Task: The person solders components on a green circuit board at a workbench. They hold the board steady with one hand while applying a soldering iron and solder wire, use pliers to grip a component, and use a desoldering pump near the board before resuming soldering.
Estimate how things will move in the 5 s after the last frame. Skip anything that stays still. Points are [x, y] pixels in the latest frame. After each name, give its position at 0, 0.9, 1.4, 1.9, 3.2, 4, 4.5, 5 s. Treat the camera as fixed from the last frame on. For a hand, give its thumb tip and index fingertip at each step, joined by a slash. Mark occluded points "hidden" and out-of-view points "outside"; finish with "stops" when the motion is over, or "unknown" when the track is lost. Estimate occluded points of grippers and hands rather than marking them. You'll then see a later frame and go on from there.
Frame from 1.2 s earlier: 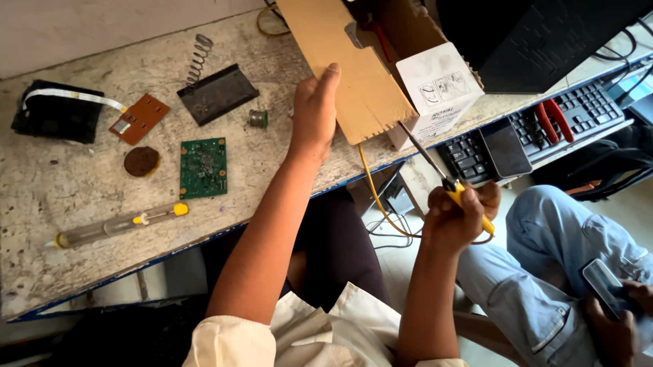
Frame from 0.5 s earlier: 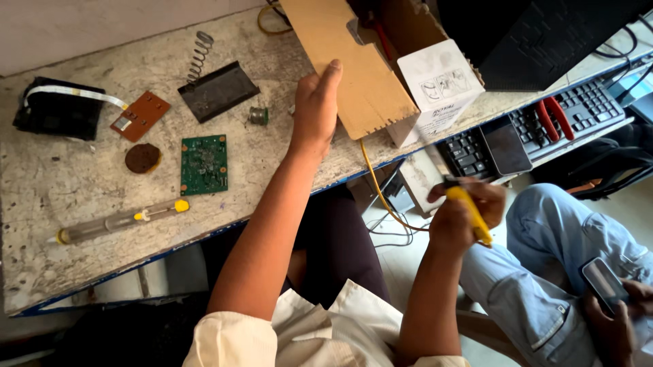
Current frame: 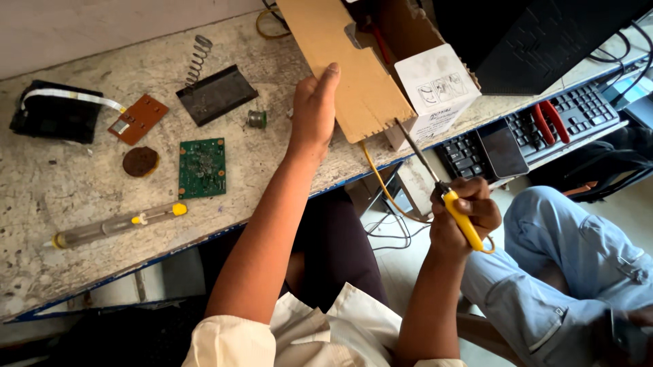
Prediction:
yellow-handled soldering iron: [446, 194] [447, 197] [438, 202] [438, 199] [435, 188] [454, 209] [462, 206] [459, 203]
right hand: [444, 205]/[463, 205] [459, 205]/[471, 204] [449, 207]/[459, 206] [446, 207]/[460, 204] [417, 202]/[438, 211] [447, 226]/[456, 239] [456, 221]/[466, 237] [455, 220]/[467, 235]

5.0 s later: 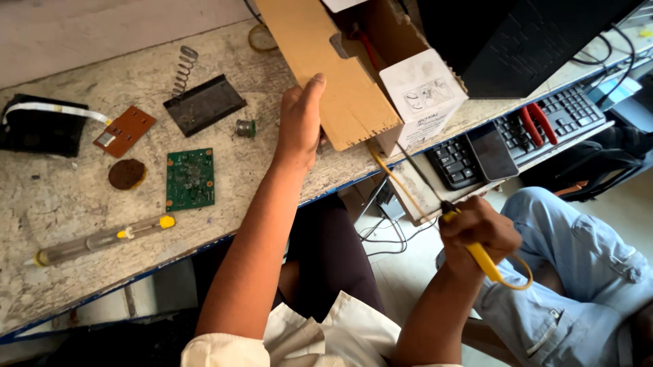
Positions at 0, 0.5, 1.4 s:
yellow-handled soldering iron: [448, 210] [445, 208] [458, 153]
right hand: [445, 227]/[458, 242] [435, 220]/[455, 242] [472, 164]/[497, 151]

